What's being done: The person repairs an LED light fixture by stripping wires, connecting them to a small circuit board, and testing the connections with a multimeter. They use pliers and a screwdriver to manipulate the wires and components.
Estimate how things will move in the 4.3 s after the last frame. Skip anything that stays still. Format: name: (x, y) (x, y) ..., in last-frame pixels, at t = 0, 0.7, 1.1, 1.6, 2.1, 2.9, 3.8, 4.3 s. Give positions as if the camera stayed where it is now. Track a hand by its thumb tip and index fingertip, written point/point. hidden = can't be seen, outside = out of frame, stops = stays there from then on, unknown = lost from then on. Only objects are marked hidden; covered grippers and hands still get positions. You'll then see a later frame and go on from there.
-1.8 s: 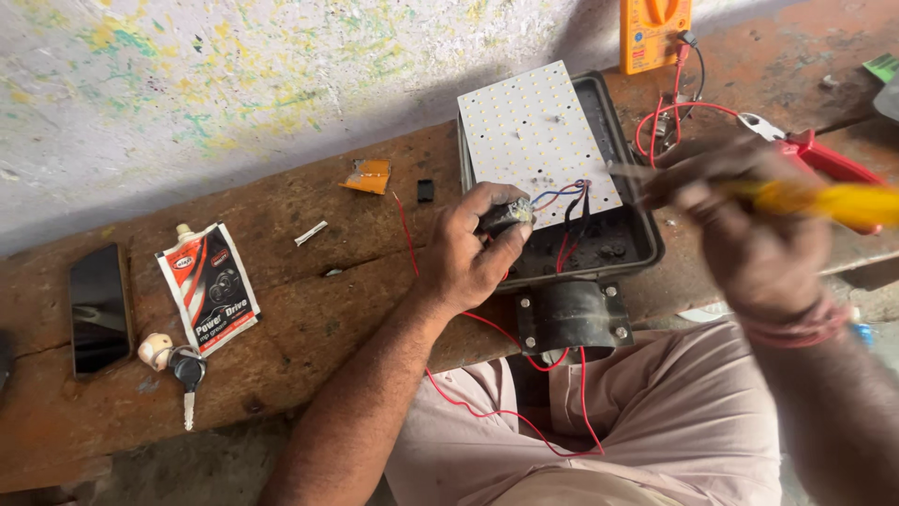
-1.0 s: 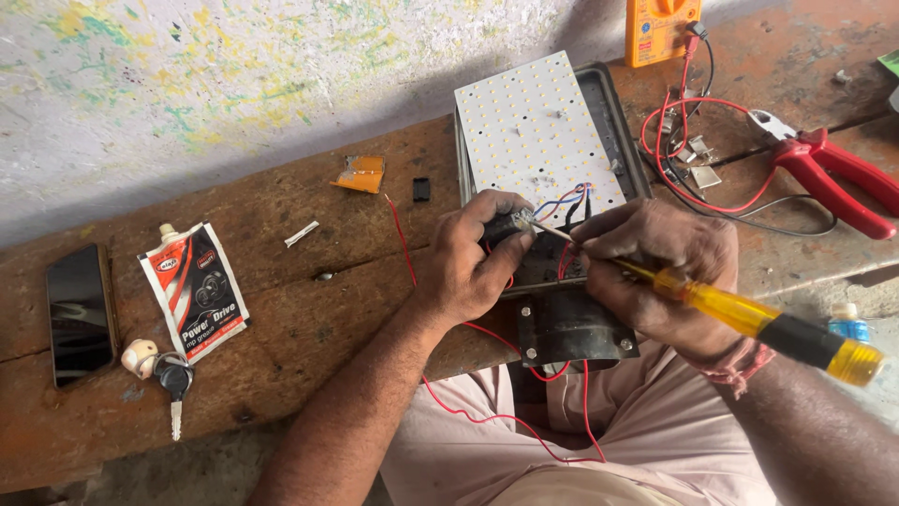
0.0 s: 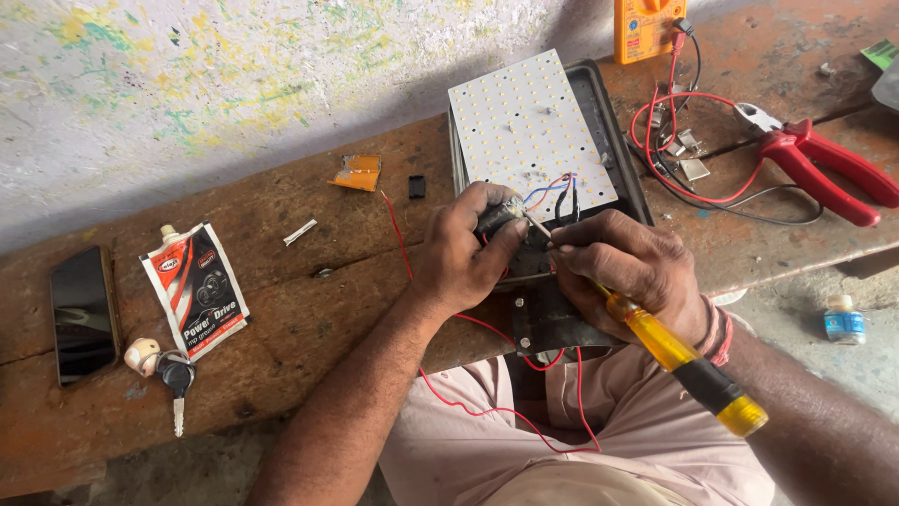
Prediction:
yellow screwdriver: (650, 330) (674, 307) (733, 187) (733, 248) (800, 213) (759, 260) (742, 236) (754, 236)
left hand: (520, 225)/(512, 205) (520, 227)/(516, 204) (521, 234)/(519, 209) (514, 238)/(517, 211) (511, 236)/(513, 209) (520, 240)/(516, 215) (528, 241)/(522, 216) (529, 236)/(524, 202)
right hand: (561, 265)/(565, 260) (564, 255)/(585, 251) (595, 199)/(615, 201) (587, 240)/(606, 234) (656, 187)/(654, 191) (607, 244)/(623, 237) (616, 233)/(623, 225) (657, 213)/(642, 228)

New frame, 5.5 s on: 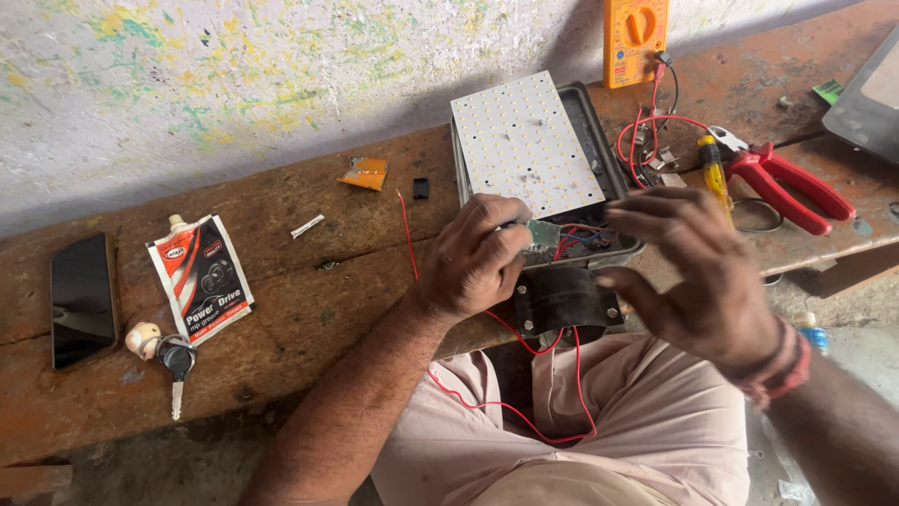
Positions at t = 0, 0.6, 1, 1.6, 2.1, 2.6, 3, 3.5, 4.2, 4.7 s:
small circuit board: (538, 235) (535, 234) (531, 228) (526, 225) (523, 224) (519, 219) (520, 218) (523, 223) (530, 200) (543, 191)
left hand: (518, 240)/(523, 235) (525, 250)/(532, 210) (533, 250)/(524, 205) (522, 250)/(519, 204) (536, 246)/(517, 204) (536, 242)/(519, 201) (539, 238)/(523, 203) (542, 241)/(528, 209) (527, 217)/(509, 175) (371, 206)/(357, 181)
right hand: (605, 274)/(619, 216) (557, 232)/(557, 230) (542, 214)/(554, 225) (538, 203)/(550, 225) (530, 198)/(547, 226) (534, 197)/(542, 227) (565, 219)/(559, 206) (556, 216)/(554, 214) (694, 295)/(687, 271) (710, 342)/(700, 348)

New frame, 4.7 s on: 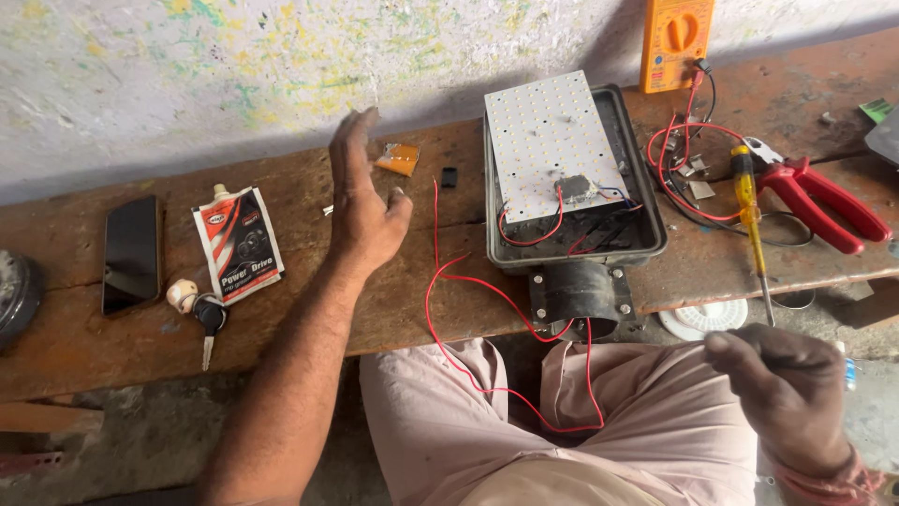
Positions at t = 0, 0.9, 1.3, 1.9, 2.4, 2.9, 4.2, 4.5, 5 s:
yellow screwdriver: (749, 214) (749, 214) (747, 208) (854, 121) (823, 106) stops
red multimeter lead: (694, 125) (694, 125) (694, 125) (694, 125) (694, 125) (664, 134) (747, 123) (604, 184) (598, 182)
black multimeter lead: (780, 243) (780, 243) (780, 243) (780, 243) (780, 243) (665, 168) (737, 186) (778, 232) (778, 232)
shorter red wire: (468, 278) (468, 278) (468, 278) (468, 278) (468, 278) (468, 278) (478, 270) (494, 269) (492, 271)
left hand: (411, 182)/(401, 156) (424, 209)/(420, 182) (407, 197)/(397, 174) (412, 200)/(406, 189) (412, 202)/(409, 195) (418, 204)/(414, 199) (465, 167)/(469, 156) (529, 160)/(538, 147) (535, 168)/(548, 166)
right hand: (727, 345)/(717, 351) (772, 302)/(771, 293) (750, 270)/(778, 241) (870, 150)/(883, 155) (661, 182)/(670, 170) (693, 143)/(671, 132) (784, 181)/(802, 185) (629, 191)/(641, 182) (629, 190)/(640, 180)

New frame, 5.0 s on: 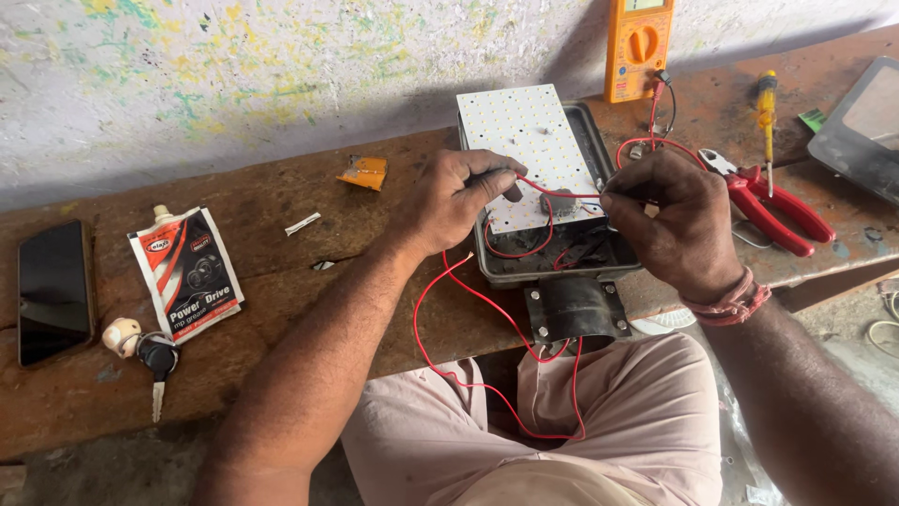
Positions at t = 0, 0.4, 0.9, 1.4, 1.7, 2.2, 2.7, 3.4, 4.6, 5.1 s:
red multimeter lead: (583, 195) (591, 207) (597, 186) (601, 194) (678, 137) (592, 205) (606, 199) (586, 193) (540, 182) (526, 183)
black multimeter lead: (744, 239) (744, 239) (744, 239) (744, 239) (744, 239) (744, 239) (744, 239) hidden (736, 185) (731, 180)
shorter red wire: (471, 290) (473, 288) (479, 286) (442, 251) (472, 287) (471, 301) (476, 301) (474, 296) (479, 293) (481, 296)
longer red wire: (465, 384) (465, 384) (465, 384) (441, 379) (437, 363) (439, 363) (445, 365) stops
left hand: (510, 179)/(522, 177) (500, 178)/(504, 182) (482, 161)/(485, 166) (483, 158)/(486, 168) (488, 152)/(493, 161) (489, 160)/(492, 172) (483, 156)/(489, 170) stops
right hand: (607, 201)/(617, 190) (638, 207)/(646, 197) (541, 356)/(530, 316) (493, 301)/(462, 266) (547, 187)/(533, 179) (642, 248)/(631, 239) (645, 196)/(651, 162) (607, 129)/(621, 116) (570, 175)/(591, 138) (546, 178)/(563, 157)

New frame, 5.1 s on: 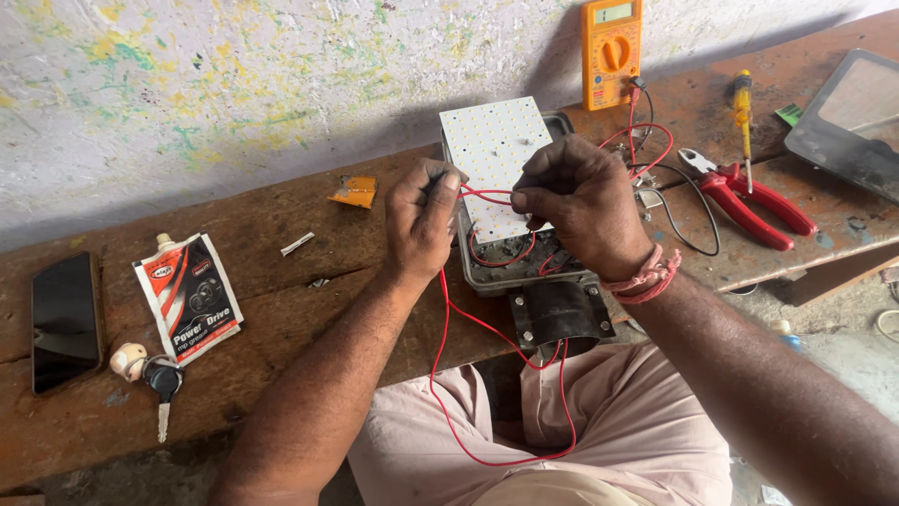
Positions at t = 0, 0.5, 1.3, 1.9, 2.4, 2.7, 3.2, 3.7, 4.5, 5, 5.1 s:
red multimeter lead: (499, 201) (558, 198) (546, 209) (554, 205) stops
black multimeter lead: (695, 190) (680, 172) (706, 167) (702, 167) (703, 168) (702, 169) (701, 167) (700, 167) (700, 169) (702, 167) (610, 169)
shorter red wire: (461, 312) (455, 292) (449, 306) (452, 307) (451, 307) (451, 307) (451, 306) (451, 305) (450, 306) (452, 300) (445, 303)
longer red wire: (431, 379) (452, 345) (469, 306) (470, 307) (470, 308) (471, 309) (472, 308) (471, 308) (471, 309) (476, 357) (476, 357)
left hand: (450, 178)/(459, 188) (445, 172)/(448, 178) (451, 186)/(447, 196) (451, 187)/(447, 198) (451, 187)/(446, 198) (452, 188)/(447, 199) (451, 186)/(447, 198) (452, 186)/(446, 198) (452, 187)/(446, 199) (447, 170)/(440, 168) (428, 158)/(419, 161)
right hand: (517, 195)/(531, 175) (562, 149)/(572, 130) (563, 153)/(573, 139) (564, 158)/(574, 144) (564, 157)/(575, 142) (564, 158)/(575, 142) (565, 157)/(574, 143) (566, 158)/(575, 144) (565, 160)/(573, 147) (571, 141)/(577, 114) (588, 118)/(595, 92)

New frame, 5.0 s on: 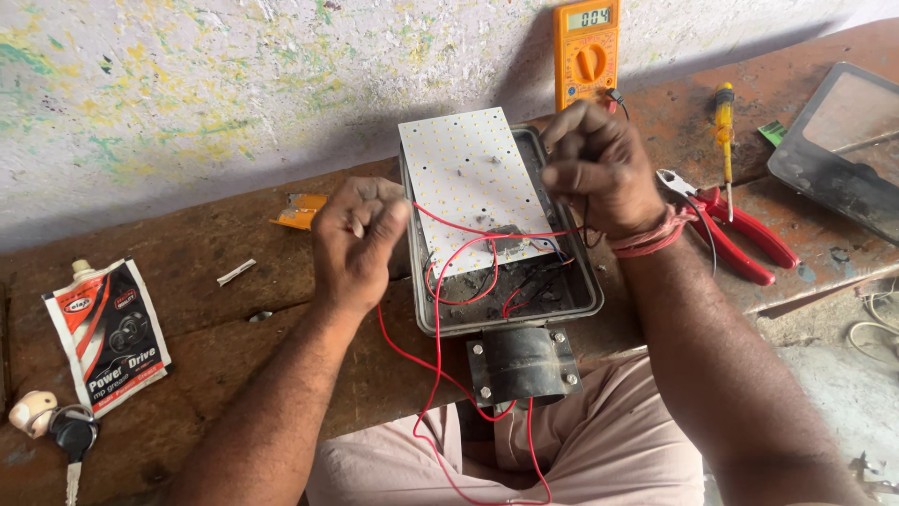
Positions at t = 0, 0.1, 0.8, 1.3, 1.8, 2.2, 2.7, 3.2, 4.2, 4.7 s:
small circuit board: (504, 238) (504, 238) (504, 238) (504, 238) (504, 238) (509, 242) (510, 243) (515, 238) (529, 247) (536, 243)
red multimeter lead: (525, 236) (527, 238) (544, 230) (594, 159) (705, 178) stops
black multimeter lead: (694, 208) (592, 199) (717, 222) (634, 128) (738, 205) stops
left hand: (403, 207)/(397, 201) (383, 189)/(373, 190) (368, 185)/(349, 169) (403, 199)/(388, 189) (487, 253)/(473, 223) (511, 262)/(490, 230) (504, 259)/(501, 221) (516, 257)/(516, 216) (543, 281)/(539, 215) (544, 279)/(533, 216)
right hand: (548, 172)/(555, 141) (568, 143)/(576, 113) (564, 237)/(565, 213) (636, 194)/(633, 191) (610, 233)/(613, 215) (588, 198)/(590, 193) (552, 261)/(556, 231) (551, 267)/(554, 249) (557, 256)/(558, 244) (557, 260)/(551, 236)

